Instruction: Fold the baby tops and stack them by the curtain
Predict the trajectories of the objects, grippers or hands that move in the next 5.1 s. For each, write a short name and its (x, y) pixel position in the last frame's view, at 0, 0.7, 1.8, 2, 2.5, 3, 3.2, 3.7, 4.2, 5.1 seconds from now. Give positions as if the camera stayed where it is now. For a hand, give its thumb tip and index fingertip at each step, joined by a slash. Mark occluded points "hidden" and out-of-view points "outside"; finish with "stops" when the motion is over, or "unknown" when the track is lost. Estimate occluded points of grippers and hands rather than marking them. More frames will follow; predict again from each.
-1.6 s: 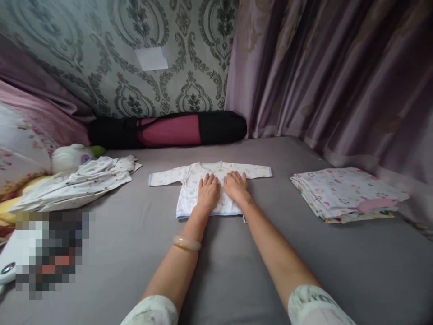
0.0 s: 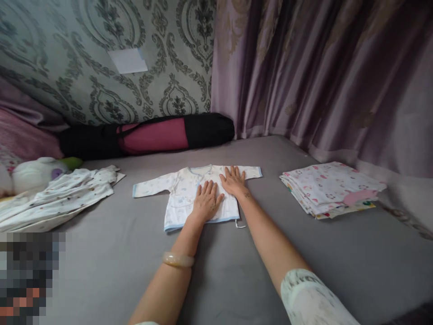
left hand: (222, 195)/(216, 184) (238, 203)/(229, 189) (224, 180)/(222, 173) (227, 179)/(223, 170) (230, 180)/(225, 169) (232, 181)/(224, 167) (230, 182)/(226, 167) (208, 182)/(204, 169) (205, 190)/(198, 177) (204, 187)/(199, 175)

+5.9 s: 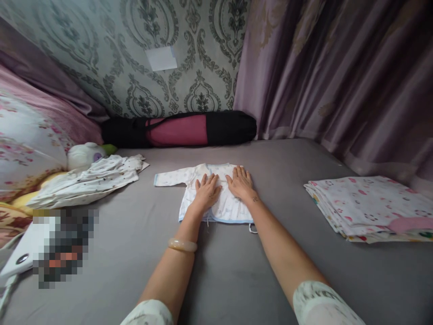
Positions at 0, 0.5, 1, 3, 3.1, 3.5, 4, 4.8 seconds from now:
right hand: (228, 175)/(235, 168) (230, 174)/(236, 167) (217, 177)/(220, 170) (191, 164)/(189, 168) (191, 165)/(189, 168) (192, 165)/(190, 167) (190, 165)/(189, 167) (189, 175)/(193, 172)

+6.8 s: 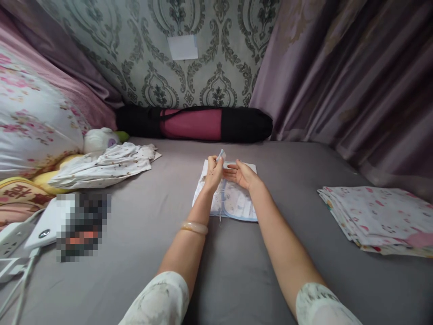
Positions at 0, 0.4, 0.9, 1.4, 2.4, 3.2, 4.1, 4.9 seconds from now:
left hand: (221, 158)/(220, 160) (214, 162)/(217, 158) (212, 175)/(213, 166) (214, 170)/(215, 160) (222, 173)/(221, 166) (217, 171)/(214, 165) stops
right hand: (237, 159)/(227, 165) (227, 165)/(228, 165) (236, 169)/(236, 168) (238, 168)/(236, 162) (226, 174)/(225, 165) (230, 172)/(230, 165) (231, 170)/(233, 162) (227, 173)/(227, 166)

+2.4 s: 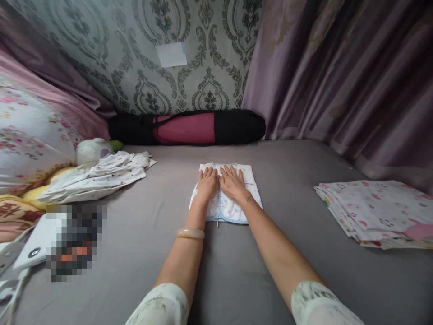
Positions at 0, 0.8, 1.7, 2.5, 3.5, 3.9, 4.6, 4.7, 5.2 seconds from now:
left hand: (218, 176)/(216, 169) (213, 174)/(210, 169) (214, 174)/(212, 166) (214, 174)/(213, 167) (217, 174)/(214, 167) (212, 198)/(211, 185) (206, 210)/(205, 194) (205, 211)/(204, 195) (199, 216)/(198, 198)
right hand: (222, 177)/(221, 168) (226, 174)/(226, 167) (226, 172)/(228, 165) (223, 175)/(223, 169) (231, 171)/(233, 164) (223, 196)/(222, 183) (239, 206)/(236, 192) (241, 209)/(237, 195) (262, 208)/(259, 207)

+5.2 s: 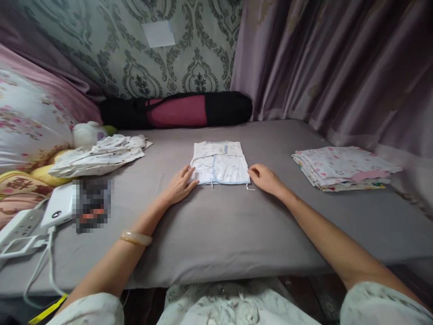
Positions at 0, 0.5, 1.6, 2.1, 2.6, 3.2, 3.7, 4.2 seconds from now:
left hand: (197, 181)/(195, 169) (194, 185)/(196, 185) (192, 180)/(198, 177) (192, 182)/(200, 181) (190, 187)/(198, 187) (194, 157)/(198, 154) (196, 153)/(199, 151) (197, 152)/(197, 151)
right hand: (248, 171)/(247, 172) (253, 184)/(248, 182) (249, 180)/(240, 178) (249, 180)/(239, 179) (257, 185)/(246, 186) (246, 154)/(241, 150) (243, 150)/(238, 150) (242, 149)/(241, 148)

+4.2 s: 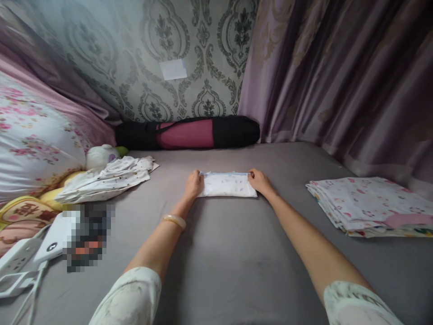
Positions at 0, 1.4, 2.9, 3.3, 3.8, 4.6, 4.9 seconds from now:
left hand: (201, 177)/(202, 176) (221, 183)/(219, 176) (207, 182)/(200, 175) (206, 180)/(200, 173) (212, 183)/(208, 176) (221, 183)/(219, 176) (223, 187)/(223, 179)
right hand: (249, 175)/(248, 173) (224, 186)/(220, 176) (241, 182)/(245, 174) (240, 181)/(244, 173) unknown

